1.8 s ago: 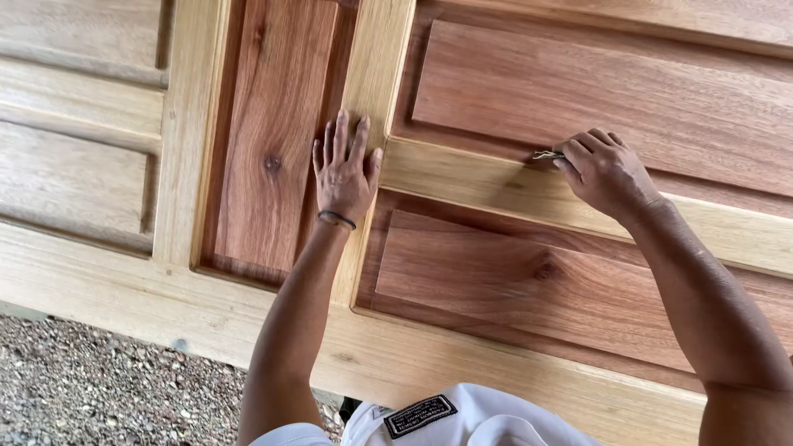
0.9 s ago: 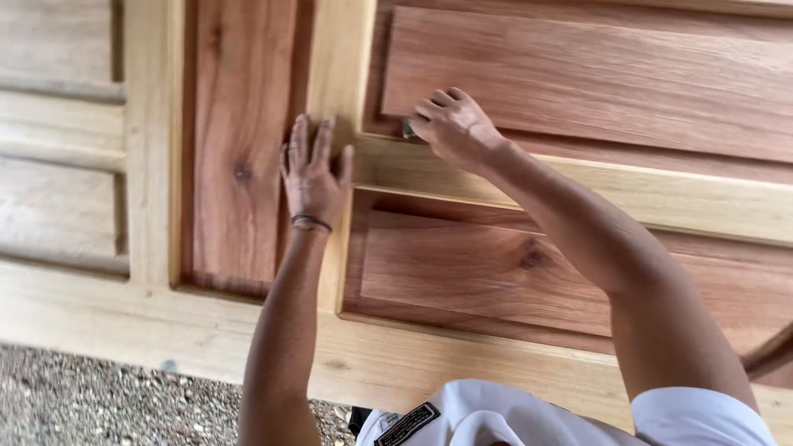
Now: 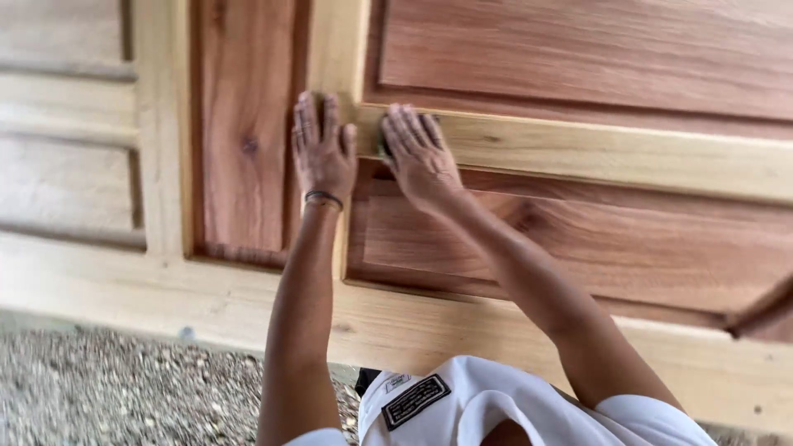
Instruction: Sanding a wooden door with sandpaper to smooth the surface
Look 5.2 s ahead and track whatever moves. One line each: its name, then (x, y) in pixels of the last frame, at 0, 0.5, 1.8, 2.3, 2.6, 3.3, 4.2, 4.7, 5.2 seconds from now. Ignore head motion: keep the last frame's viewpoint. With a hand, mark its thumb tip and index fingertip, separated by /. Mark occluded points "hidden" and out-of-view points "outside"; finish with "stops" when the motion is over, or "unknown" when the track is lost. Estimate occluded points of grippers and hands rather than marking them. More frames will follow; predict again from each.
folded dark sandpaper: (389, 141) outside (303, 180) (319, 43) (310, 28) (304, 175) (365, 10) (343, 75) (308, 144)
left hand: (350, 127)/(331, 96) (340, 126)/(322, 97) (154, 140)/(129, 118) (147, 109)/(111, 86) (151, 107)/(109, 83) (154, 109)/(116, 86) (150, 117)/(108, 93) (147, 114)/(106, 89) (143, 109)/(102, 86)
right hand: (384, 160)/(384, 120) outside (292, 198)/(282, 170) (307, 63)/(301, 34) (290, 49)/(293, 23) (284, 188)/(299, 158) outside (316, 76)/(322, 52) (281, 159)/(282, 129)

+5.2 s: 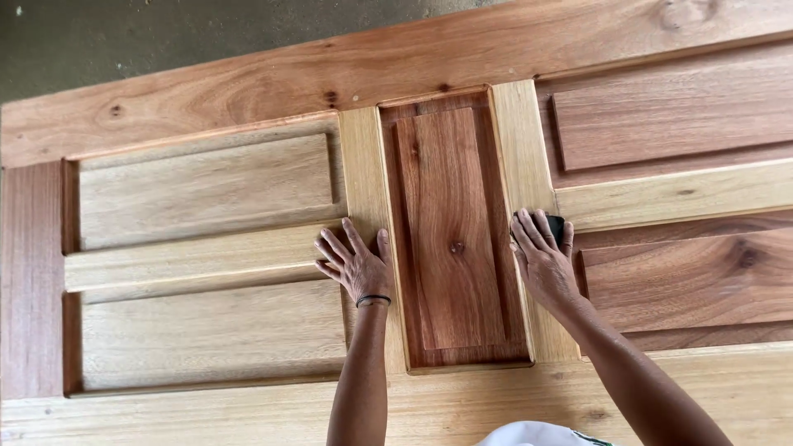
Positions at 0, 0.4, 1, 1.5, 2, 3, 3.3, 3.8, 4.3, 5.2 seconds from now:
folded dark sandpaper: (545, 228) (523, 111) (553, 287) (551, 280) (574, 344) (516, 86) (544, 216) (558, 247) (570, 329) (572, 272)
right hand: (514, 248)/(513, 221) (494, 128)/(495, 103) (533, 304)/(528, 281) (535, 298)/(527, 277) (553, 363)/(553, 337) (510, 107)/(496, 86) (535, 240)/(525, 222) (538, 262)/(545, 243) (566, 335)/(574, 321) (563, 282)/(566, 268)

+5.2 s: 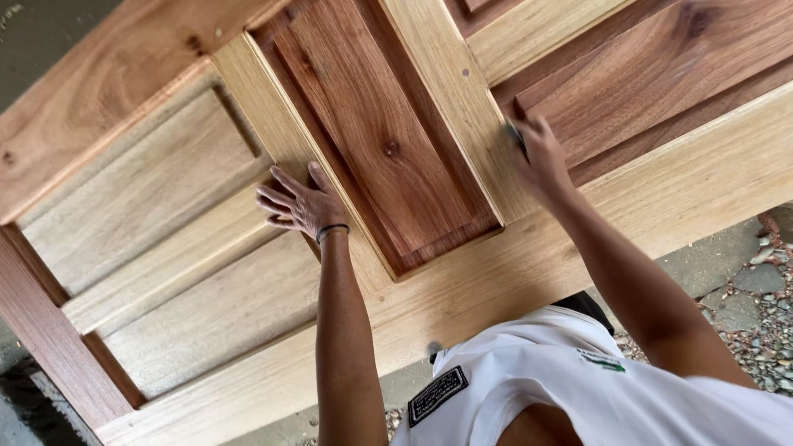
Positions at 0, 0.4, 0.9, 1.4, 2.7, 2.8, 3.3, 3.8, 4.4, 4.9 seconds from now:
folded dark sandpaper: (514, 133) (541, 172) (518, 159) (544, 200) (534, 199) (537, 206) (530, 160) (501, 113) (514, 133) (553, 141)
left hand: (313, 167)/(274, 170) (312, 164)/(273, 170) (314, 167)/(276, 171) (313, 166)/(275, 171) (313, 167)/(275, 172) (313, 168)/(275, 172) (310, 166)/(270, 171) (312, 167)/(271, 173) (312, 166)/(272, 173) (337, 203)/(300, 199)
right hand: (508, 146)/(507, 131) (539, 178)/(537, 180) (525, 170)/(517, 154) (546, 209)/(538, 200) (535, 216)/(538, 184) (541, 223)/(541, 193) (524, 166)/(532, 152) (514, 133)/(507, 95) (524, 142)/(512, 115) (548, 143)/(560, 135)

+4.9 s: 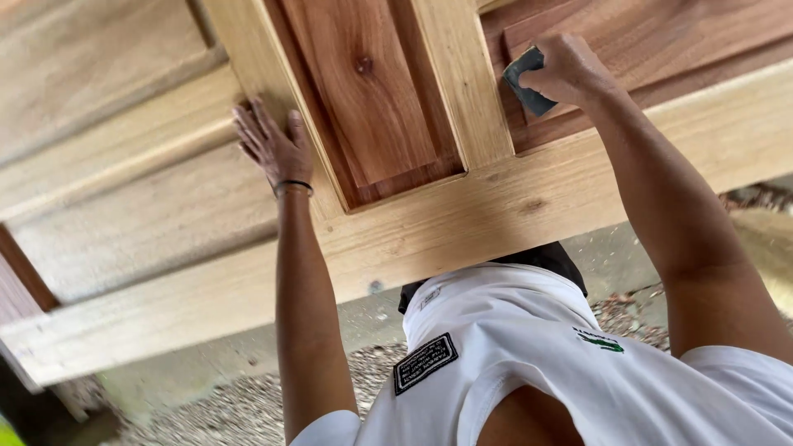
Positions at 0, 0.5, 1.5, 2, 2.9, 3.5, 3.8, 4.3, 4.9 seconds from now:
folded dark sandpaper: (529, 81) (533, 140) (542, 135) (545, 134) (543, 128) (558, 118) (602, 109) (507, 63) hidden
left hand: (293, 113)/(250, 100) (393, 201)/(362, 197) (401, 197)/(375, 195) stops
right hand: (523, 82)/(538, 75) (533, 109)/(512, 114) (528, 146)/(510, 127) (531, 146)/(521, 130) (523, 134)/(520, 116) (540, 131)/(550, 116) (574, 120)/(571, 108) (513, 47)/(512, 52) (511, 110)/(541, 111)

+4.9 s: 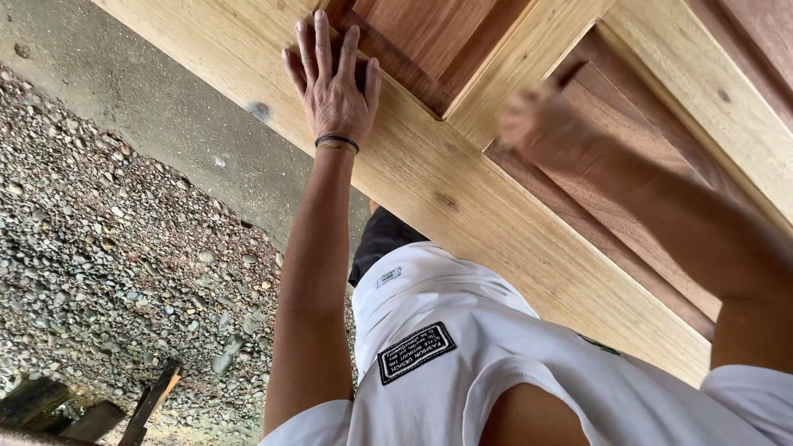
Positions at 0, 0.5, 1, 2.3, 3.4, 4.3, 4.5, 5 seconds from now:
folded dark sandpaper: hidden hidden (626, 50) (712, 140) (634, 89) (649, 104) (734, 183) (684, 116)
left hand: (374, 60)/(355, 29) (376, 58)/(357, 26) (374, 58)/(358, 24) (384, 53)/(366, 17) (384, 56)/(367, 23) (389, 68)/(364, 30) (430, 135)/(399, 98) (478, 162)/(455, 124)
right hand: (523, 114)/(538, 140) (538, 99)/(529, 109) (613, 48)/(626, 45) (713, 143)/(712, 138) (643, 87)/(636, 85) (669, 99)/(672, 80) (731, 180)/(731, 171) (703, 109)/(705, 114)

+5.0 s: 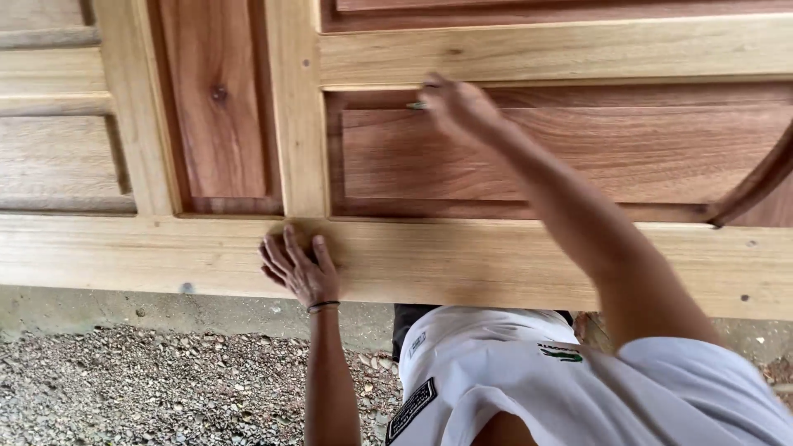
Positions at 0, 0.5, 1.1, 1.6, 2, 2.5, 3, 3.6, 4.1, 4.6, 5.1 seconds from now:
folded dark sandpaper: (420, 105) (489, 105) (645, 105) (419, 107) (406, 136) (312, 208) (309, 140) (293, 78) outside outside outside
left hand: (317, 239)/(284, 226) (319, 234)/(284, 224) (405, 144)/(358, 118) (429, 194)/(425, 163) (327, 117)/(288, 89) (309, 219)/(289, 179) (300, 232)/(273, 192) (304, 250)/(272, 196) (290, 218)/(255, 185) (306, 218)/(269, 182) (300, 221)/(264, 186)
right hand: (426, 92)/(434, 91) (497, 111)/(490, 106) (650, 105)/(639, 93) (411, 104)/(425, 105) (405, 130)/(421, 139) (309, 204)/(319, 186) (302, 149)/(316, 131) (307, 113)/(289, 75) outside outside outside

